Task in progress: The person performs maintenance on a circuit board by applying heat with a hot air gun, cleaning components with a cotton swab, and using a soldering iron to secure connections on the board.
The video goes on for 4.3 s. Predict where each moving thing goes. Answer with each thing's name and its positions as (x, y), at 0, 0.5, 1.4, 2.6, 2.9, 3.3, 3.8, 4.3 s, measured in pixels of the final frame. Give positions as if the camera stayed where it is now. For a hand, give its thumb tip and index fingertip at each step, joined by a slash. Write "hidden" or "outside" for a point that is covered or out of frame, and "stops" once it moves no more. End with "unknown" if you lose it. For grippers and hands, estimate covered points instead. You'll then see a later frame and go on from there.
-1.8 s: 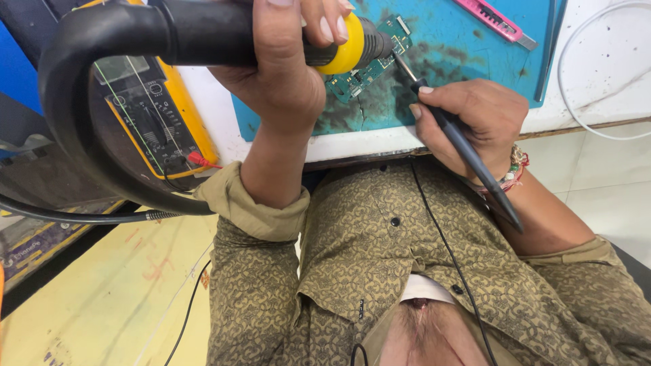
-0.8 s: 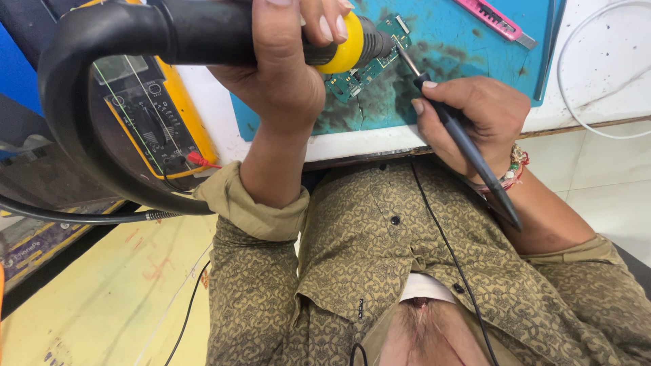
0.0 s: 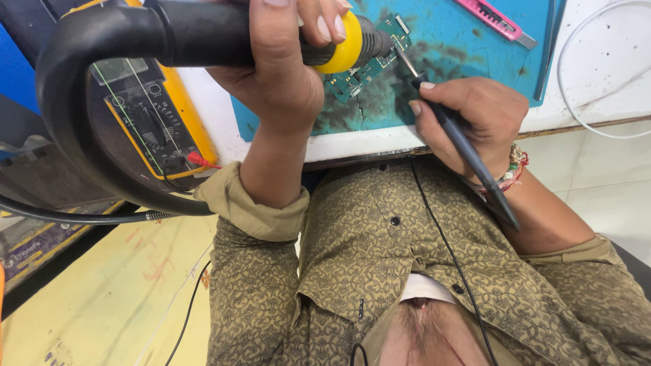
left hand: outside/(295, 6) outside/(292, 5) outside/(293, 7) outside/(288, 5) outside/(282, 1) outside/(286, 7) outside/(287, 11) outside

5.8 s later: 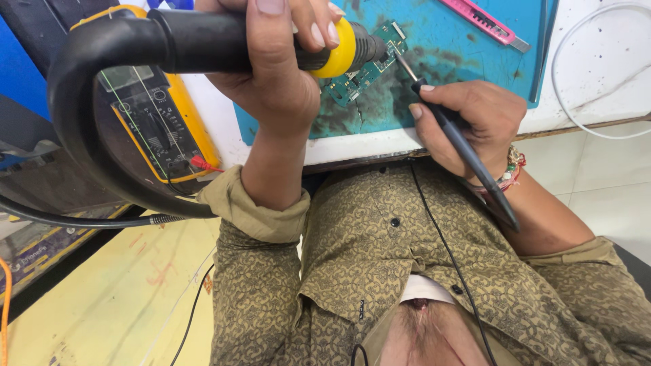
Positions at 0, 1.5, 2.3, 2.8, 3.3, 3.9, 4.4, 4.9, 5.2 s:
black and yellow hot air gun: (285, 44) outside outside stops
left hand: outside/(270, 9) (3, 231)/outside (78, 216)/(104, 191) (320, 211)/(320, 210) (326, 217)/(322, 215) (430, 292)/(429, 264) outside outside outside
right hand: (416, 106)/(428, 93) (415, 116)/(427, 105) (421, 109)/(449, 103) unknown

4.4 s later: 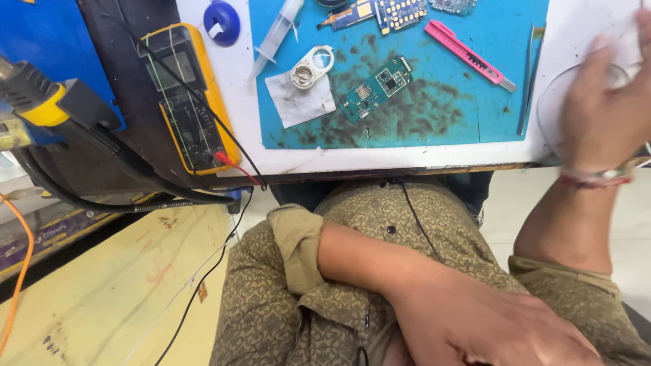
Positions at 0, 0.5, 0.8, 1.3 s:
white cotton swab: hidden hidden (445, 84) (409, 89)
right hand: (601, 63)/(609, 50) (616, 62)/(612, 53) (473, 102)/(461, 84) (436, 111)/(417, 91)

